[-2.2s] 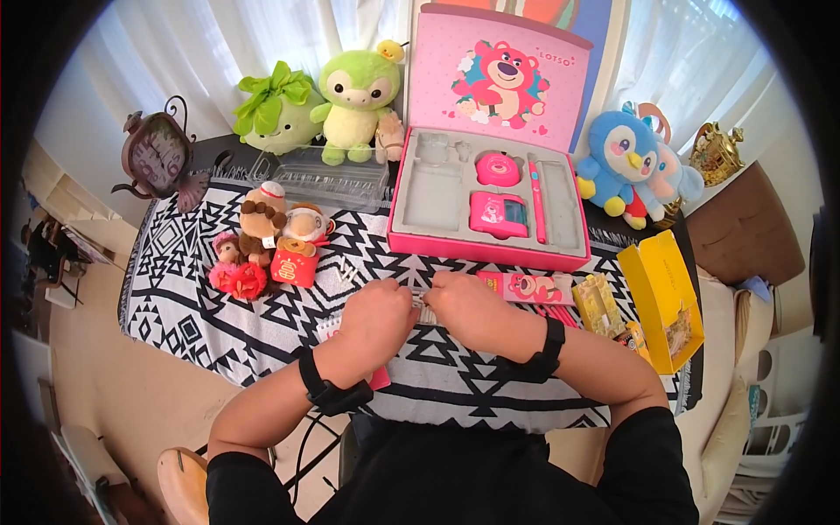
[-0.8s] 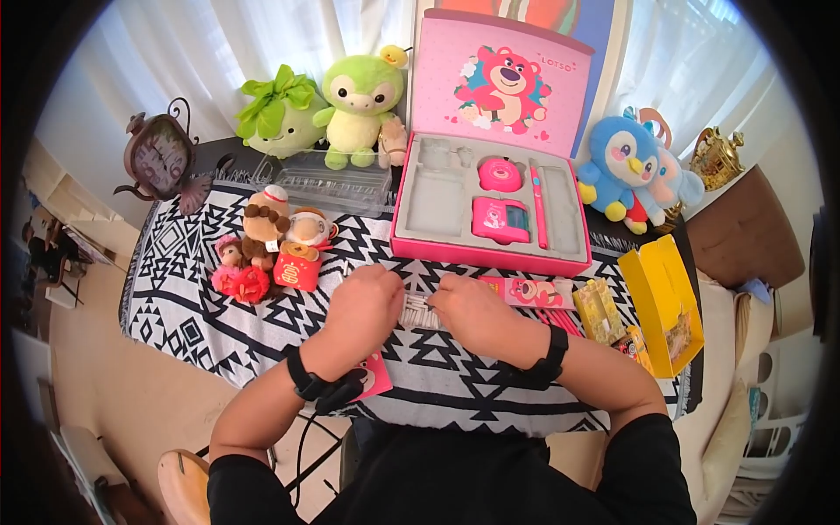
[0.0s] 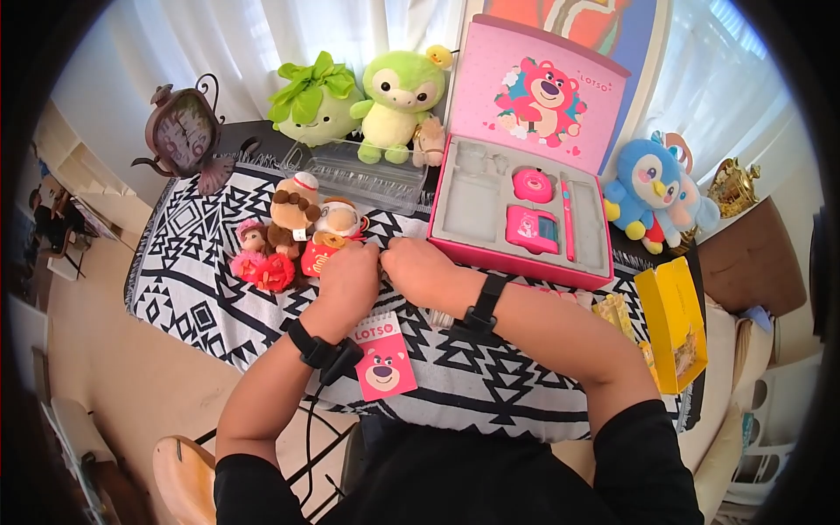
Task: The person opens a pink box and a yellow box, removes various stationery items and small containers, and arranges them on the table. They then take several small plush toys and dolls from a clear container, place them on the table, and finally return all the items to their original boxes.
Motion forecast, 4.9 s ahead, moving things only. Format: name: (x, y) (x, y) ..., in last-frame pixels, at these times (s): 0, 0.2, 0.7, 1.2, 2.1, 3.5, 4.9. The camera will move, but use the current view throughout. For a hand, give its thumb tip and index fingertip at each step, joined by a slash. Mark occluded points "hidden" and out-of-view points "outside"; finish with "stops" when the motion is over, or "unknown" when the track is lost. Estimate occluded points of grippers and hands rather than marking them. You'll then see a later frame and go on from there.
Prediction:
left hand: (370, 266)/(371, 263) (371, 265)/(374, 260) (446, 315)/(443, 308) (444, 317)/(439, 312) (374, 275)/(368, 273) (378, 288)/(368, 283) (429, 309)/(424, 295)
right hand: (400, 274)/(396, 271) (425, 281)/(427, 277) (469, 312)/(465, 309) (462, 319)/(459, 317) (469, 308)/(456, 300) (459, 314)/(459, 311) (464, 314)/(461, 309)

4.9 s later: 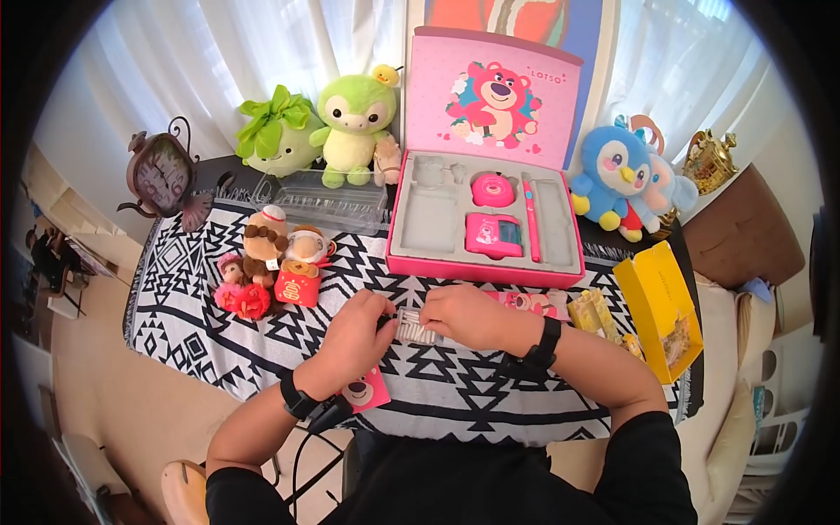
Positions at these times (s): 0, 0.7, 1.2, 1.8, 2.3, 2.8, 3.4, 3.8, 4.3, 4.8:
small clear eraser refill case with pink label: (416, 327) (416, 327) (417, 327) (424, 326) (413, 315) (406, 312) (420, 309) (428, 312) (425, 278) (429, 262)
black elastic band: hidden hidden hidden hidden (380, 312) (377, 315) (375, 310) (396, 314) (414, 280) (426, 257)
left hand: (394, 325)/(387, 311) (374, 328)/(378, 305) (385, 325)/(392, 311) (391, 327)/(406, 316) (386, 323)/(395, 306) (387, 327)/(391, 297) (385, 322)/(391, 297) (388, 328)/(390, 313) (429, 300)/(427, 293) (435, 278)/(437, 270)
right hand: (429, 326)/(427, 322) (440, 326)/(441, 327) (447, 346)/(440, 318) (444, 343)/(431, 307) (421, 322)/(406, 281) (411, 324)/(399, 288) (425, 311)/(408, 288) (431, 311)/(414, 287) (420, 280)/(408, 252) (431, 253)/(425, 223)

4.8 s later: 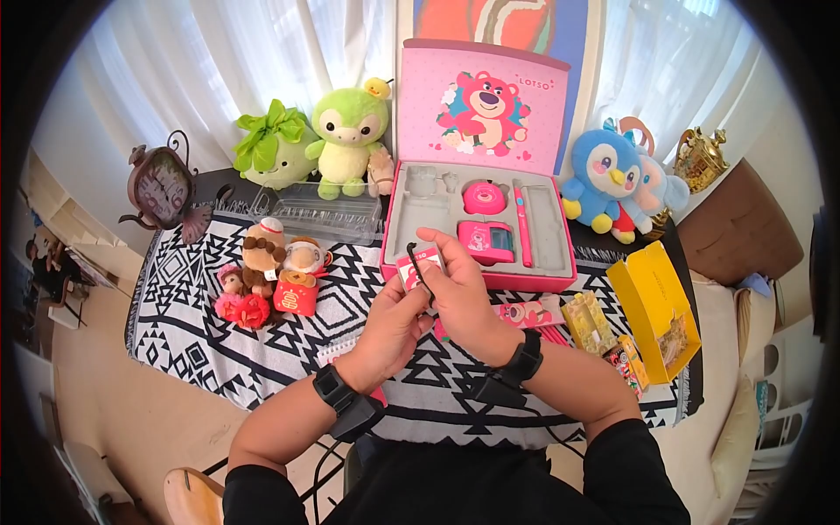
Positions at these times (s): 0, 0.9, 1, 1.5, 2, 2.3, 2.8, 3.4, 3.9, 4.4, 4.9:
small clear eraser refill case with pink label: (419, 269) (415, 256) (416, 255) (419, 176) stops
black elastic band: (416, 265) (413, 248) (415, 248) (415, 208) (414, 183) stops
left hand: (427, 285)/(429, 277) (409, 267)/(415, 279) (409, 268)/(416, 279) (412, 296)/(408, 257) (411, 305)/(407, 256) (412, 305)/(408, 256) (409, 307)/(408, 256) (414, 327)/(427, 306) (417, 328)/(424, 299) (401, 317)/(406, 262) unknown
right hand: (422, 261)/(417, 232) (434, 301)/(414, 273) (432, 298)/(414, 268) (434, 188)/(422, 174) (431, 189)/(430, 186) (435, 184)/(431, 183) (436, 193)/(433, 192) (459, 343)/(450, 328) (440, 334)/(442, 327) (458, 184)/(460, 182) (461, 184)/(457, 183)

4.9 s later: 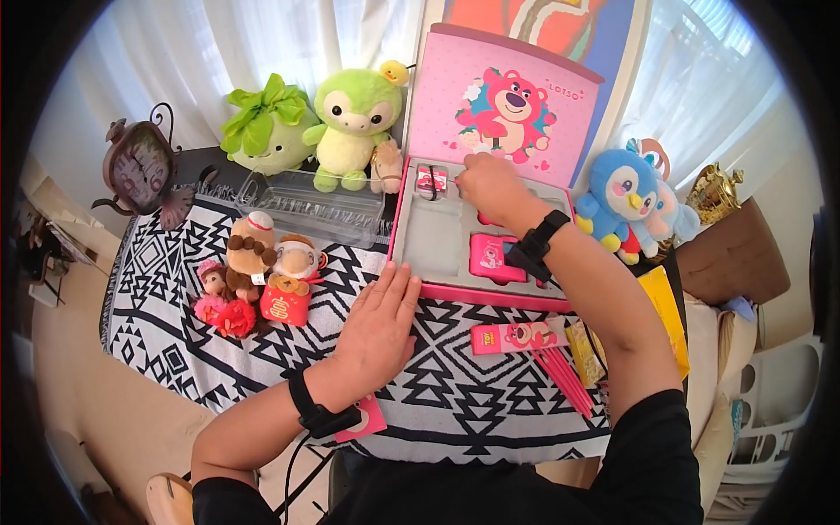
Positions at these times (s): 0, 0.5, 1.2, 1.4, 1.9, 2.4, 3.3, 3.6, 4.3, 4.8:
right hand: (475, 189)/(471, 187) (472, 193)/(472, 194) (465, 198)/(469, 195) (460, 203)/(469, 196) (471, 191)/(472, 191) (465, 193)/(463, 193) (476, 191)/(470, 189) (473, 180)/(476, 183) (477, 188)/(468, 182) (470, 184)/(471, 180)

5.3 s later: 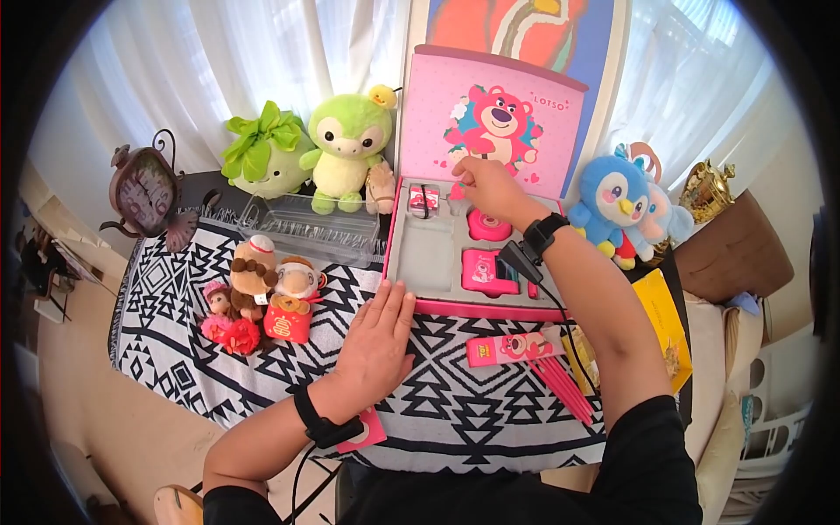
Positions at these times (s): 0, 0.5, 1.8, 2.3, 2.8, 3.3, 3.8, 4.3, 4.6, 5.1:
pink Lotso spiral notepad: (365, 428) (365, 428) (367, 424) (427, 287) (424, 255) (411, 257) stops
white horse plush with red pouch: (291, 298) (291, 298) (291, 298) (291, 298) (291, 298) (289, 289) (306, 294) (317, 273) (330, 193) (345, 209)
brown horse plush with red hat: (253, 273) (253, 273) (253, 273) (253, 273) (253, 273) (253, 273) (260, 274) (261, 274) (278, 287) (288, 281)
left hand: (408, 358)/(408, 293) (407, 359)/(408, 294) (356, 393)/(347, 372) (391, 294)/(384, 262) (406, 323)/(402, 286) (301, 314)/(283, 304) (308, 325)/(282, 314) (322, 313)/(288, 290) (266, 259)/(248, 250) (298, 264)/(278, 258)
right hand: (466, 186)/(461, 183) (461, 197)/(452, 193) (409, 452)/(380, 429) (442, 319)/(427, 290) (425, 287)/(428, 266) (382, 320)/(373, 299) (317, 307)/(323, 259) (295, 305)/(296, 252) (309, 217)/(320, 160) (335, 223)/(330, 178)

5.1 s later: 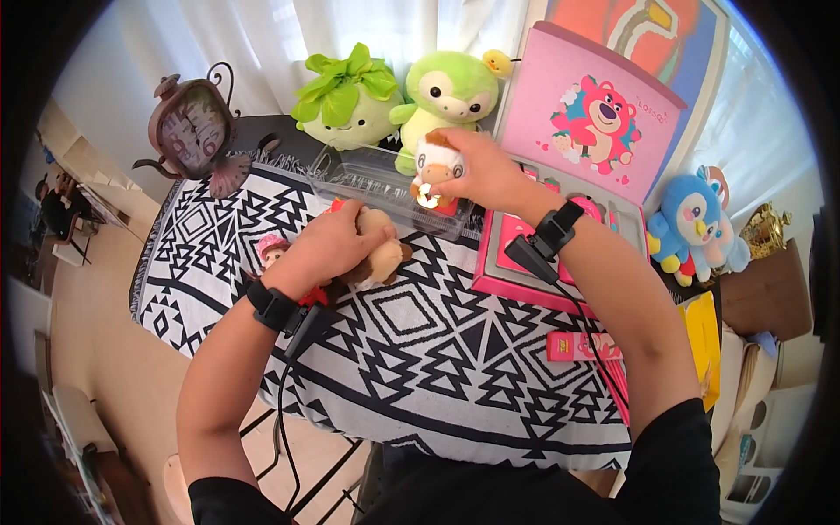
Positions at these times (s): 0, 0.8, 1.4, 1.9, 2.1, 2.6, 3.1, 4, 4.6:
white horse plush with red pouch: (440, 175) (442, 182) (445, 184) (448, 186) (449, 185) (450, 186) (452, 185) (459, 181) (459, 181)
brown horse plush with red hat: (370, 245) (378, 227) (391, 145) (405, 161) (413, 157) (408, 168) (414, 176) stops
small doll in pink dress and hat: (270, 253) (270, 253) hidden hidden hidden hidden hidden (281, 278) (305, 248)
small doll in red dress: (314, 295) (314, 295) (314, 295) (314, 295) (314, 295) (314, 295) (314, 295) (308, 297) (333, 263)
left hand: (386, 228)/(356, 218) (375, 241)/(374, 163) (400, 126)/(399, 95) (418, 135)/(428, 117) (427, 131)/(437, 114) (409, 150)/(414, 139) (415, 160)/(417, 141) (290, 270)/(277, 250) (307, 219)/(295, 202)
right hand: (436, 188)/(433, 137) (439, 199)/(440, 146) (443, 195)/(442, 153) (447, 199)/(444, 153) (450, 200)/(447, 154) (451, 200)/(448, 153) (453, 198)/(457, 145) (315, 307)/(316, 266) (325, 247)/(324, 214)

